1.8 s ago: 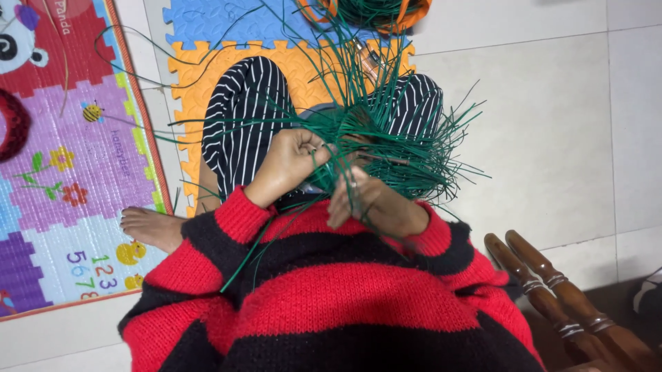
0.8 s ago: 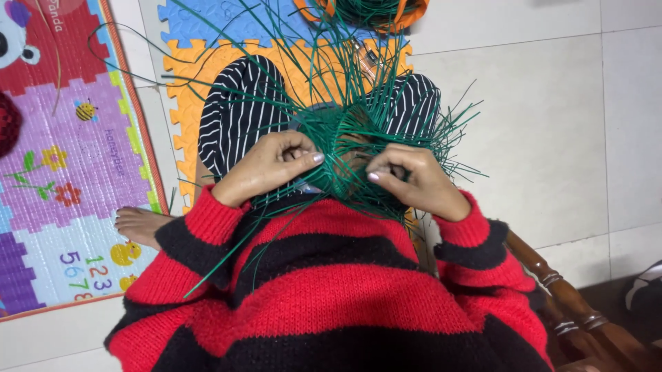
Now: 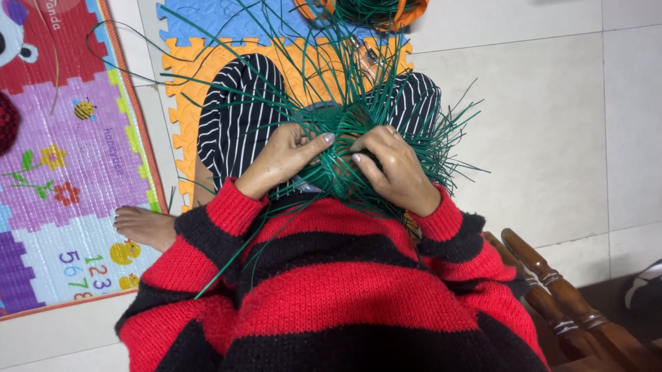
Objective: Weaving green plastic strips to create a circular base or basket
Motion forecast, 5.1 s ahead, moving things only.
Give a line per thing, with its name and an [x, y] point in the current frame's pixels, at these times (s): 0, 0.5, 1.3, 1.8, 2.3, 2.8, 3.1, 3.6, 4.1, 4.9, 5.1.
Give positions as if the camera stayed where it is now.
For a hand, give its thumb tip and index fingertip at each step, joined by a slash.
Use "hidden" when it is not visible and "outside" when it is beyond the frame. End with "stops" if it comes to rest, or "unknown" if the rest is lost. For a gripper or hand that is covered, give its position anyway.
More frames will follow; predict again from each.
left hand: [328, 140]/[320, 155] [328, 136]/[319, 153] [326, 136]/[319, 153] [327, 136]/[320, 153] [326, 136]/[318, 154] [331, 135]/[322, 155] [330, 139]/[321, 151] [328, 142]/[321, 150] [332, 150]/[320, 150] [329, 157]/[309, 173] [332, 158]/[311, 176]
right hand: [354, 155]/[354, 150] [338, 193]/[332, 183] [333, 186]/[316, 166] [329, 186]/[314, 162] [353, 158]/[348, 150] [349, 157]/[354, 153] [350, 164]/[356, 165] [347, 126]/[335, 127] [364, 153]/[368, 163] outside outside

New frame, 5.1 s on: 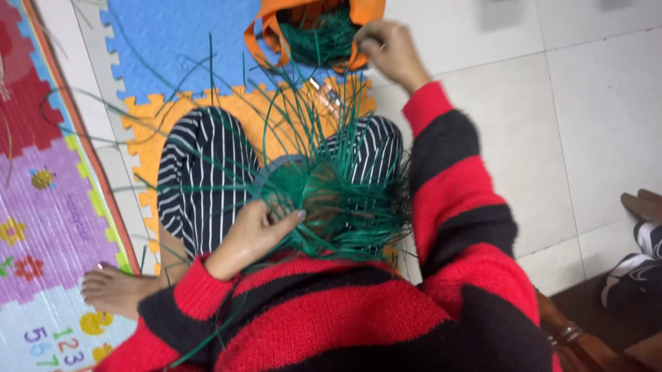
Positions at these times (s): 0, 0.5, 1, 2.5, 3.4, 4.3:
partly woven green basket: [308, 205] [310, 193] [308, 193] [307, 191] stops
left hand: [297, 216]/[278, 236] [295, 216]/[282, 232] [294, 219]/[285, 233] [293, 222]/[281, 235] [295, 222]/[294, 232] [295, 219]/[292, 228]
right hand: [367, 45]/[358, 42] [363, 71]/[358, 67] [355, 72]/[354, 64] [354, 52]/[352, 51] [350, 52]/[354, 39] [339, 53]/[338, 46]

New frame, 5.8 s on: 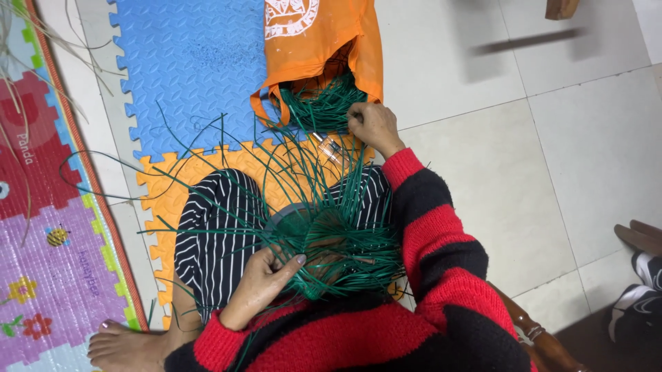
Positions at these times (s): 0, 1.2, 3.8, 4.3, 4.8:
partly woven green basket: [312, 248] [294, 296] stops
bundle of green plastic strips: [321, 105] [319, 134] [323, 120] [354, 104] [334, 86]
orange tote bag: [321, 39] [321, 39] [321, 39] [295, 88] [259, 135]
single long green plastic strip: hidden [385, 95] hidden hidden outside
left hand: [299, 260]/[285, 271] [253, 285]/[257, 278] unknown
right hand: [355, 120]/[351, 121] [399, 116]/[404, 113] [325, 169]/[320, 148] [363, 96]/[361, 89] [337, 110]/[338, 82]

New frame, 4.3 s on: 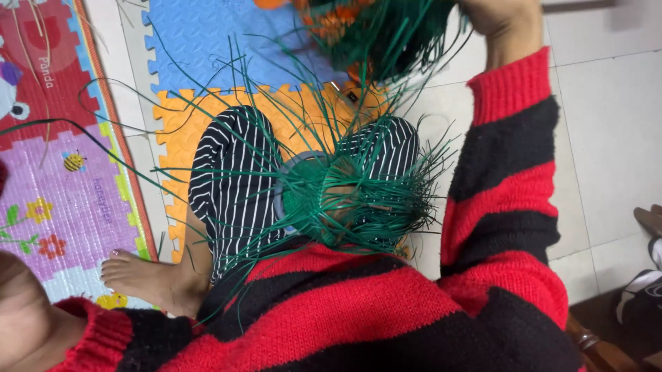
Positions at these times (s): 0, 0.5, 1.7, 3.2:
bundle of green plastic strips: [388, 36] [368, 20] [359, 45] [359, 45]
orange tote bag: [331, 19] [295, 43] stops
single long green plastic strip: hidden [54, 140] [392, 173] [330, 173]
right hand: [399, 23]/[397, 18] [370, 42]/[373, 13] [349, 166]/[343, 177] [349, 173]/[342, 159]

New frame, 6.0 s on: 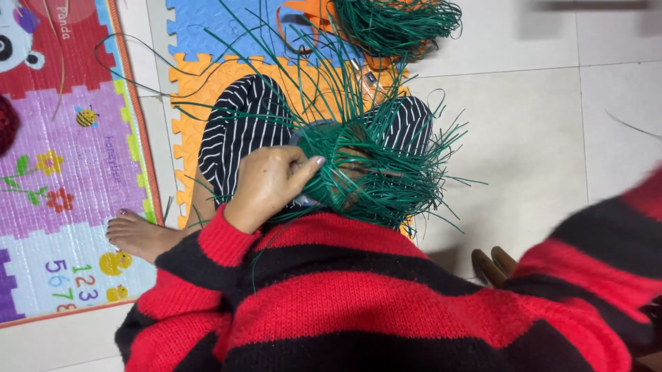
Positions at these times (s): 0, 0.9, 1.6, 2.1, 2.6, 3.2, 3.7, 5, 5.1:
single long green plastic strip: [357, 174] [326, 169] [302, 173] [272, 186] [255, 189] [272, 177] hidden hidden hidden
left hand: [317, 162]/[300, 173] [315, 175]/[315, 173] [266, 186]/[271, 188] [205, 220]/[212, 214] [164, 227]/[170, 219] [177, 171]/[176, 161] [320, 159]/[315, 162] stops

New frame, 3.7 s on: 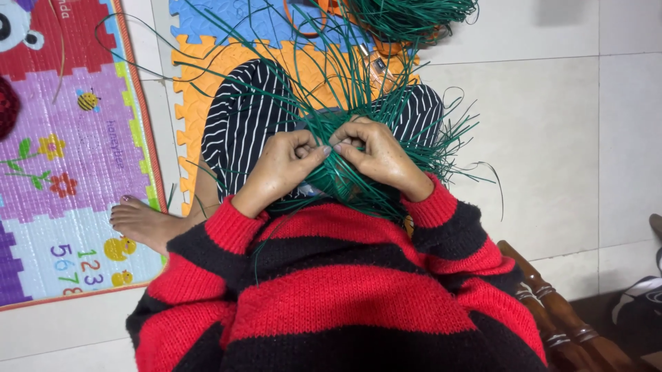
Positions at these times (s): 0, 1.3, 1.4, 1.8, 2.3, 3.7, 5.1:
left hand: [322, 153]/[317, 157] [321, 153]/[319, 155] [319, 153]/[317, 157] [312, 162]/[314, 162] [316, 162]/[317, 161] [320, 159]/[320, 160] [326, 157]/[325, 158]
right hand: [339, 151]/[334, 145] [331, 163]/[329, 160] [331, 161]/[329, 162] [327, 160]/[330, 163] [327, 154]/[331, 152] [334, 155]/[338, 161] [351, 158]/[358, 155]

